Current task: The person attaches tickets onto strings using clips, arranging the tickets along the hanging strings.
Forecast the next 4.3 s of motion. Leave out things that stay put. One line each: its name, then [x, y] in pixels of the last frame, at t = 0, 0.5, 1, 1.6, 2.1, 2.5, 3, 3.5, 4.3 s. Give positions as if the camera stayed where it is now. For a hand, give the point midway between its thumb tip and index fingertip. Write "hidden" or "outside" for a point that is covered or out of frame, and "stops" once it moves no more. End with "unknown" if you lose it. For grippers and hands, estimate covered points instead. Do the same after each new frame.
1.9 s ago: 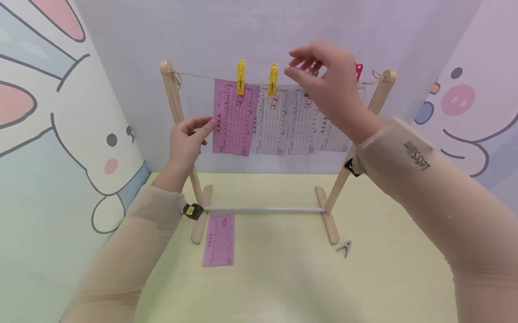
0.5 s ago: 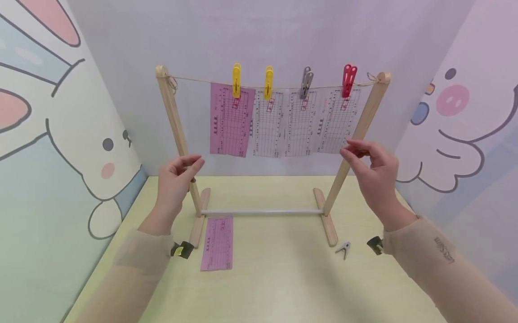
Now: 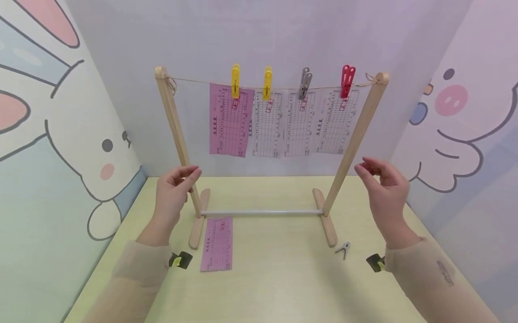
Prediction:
left hand: [197, 169] [195, 181] [193, 190] [195, 203] [196, 213] [198, 221] [201, 234] [200, 243] [206, 251]
right hand: [363, 162] [366, 183] [364, 199] [362, 216] [361, 227] [360, 235] [354, 244] [349, 249] [346, 251]

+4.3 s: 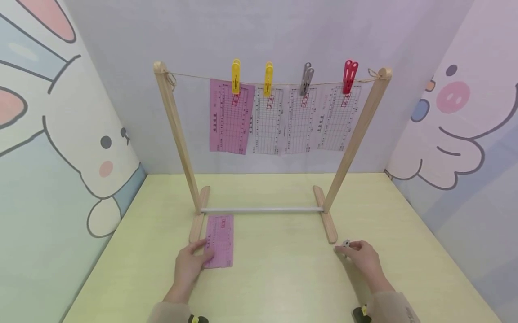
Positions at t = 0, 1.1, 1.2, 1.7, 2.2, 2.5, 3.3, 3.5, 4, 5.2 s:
pink paper ticket: [219, 241] [221, 244] [222, 245] [221, 246] [221, 245] [220, 245] [220, 247] [219, 242] [219, 228] [221, 209]
gray clothespin clip: [345, 245] [347, 247] [347, 247] [348, 244] [348, 243] [350, 242] [346, 234] [344, 229] [340, 222] [335, 198]
left hand: [207, 249] [206, 253] [205, 254] [205, 256] [204, 257] [203, 254] [203, 250] [203, 245] [200, 234] [200, 216]
right hand: [347, 249] [352, 256] [352, 257] [354, 253] [357, 250] [360, 246] [358, 233] [355, 228] [350, 220] [343, 194]

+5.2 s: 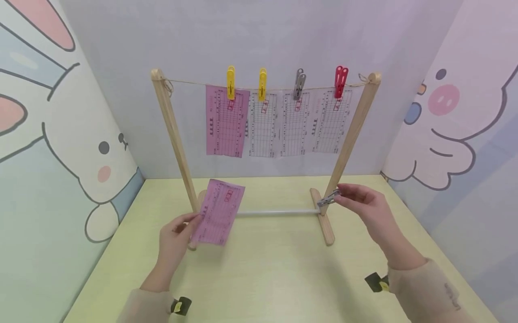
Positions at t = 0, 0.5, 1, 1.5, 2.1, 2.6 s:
pink paper ticket: [218, 212] [214, 200] [210, 188] [207, 174] [204, 157] [197, 146]
gray clothespin clip: [329, 198] [320, 185] [305, 171] [286, 151] [273, 115] [259, 84]
left hand: [197, 219] [191, 207] [188, 195] [185, 181] [182, 165] [176, 155]
right hand: [337, 195] [329, 181] [311, 167] [292, 144] [276, 103] [261, 67]

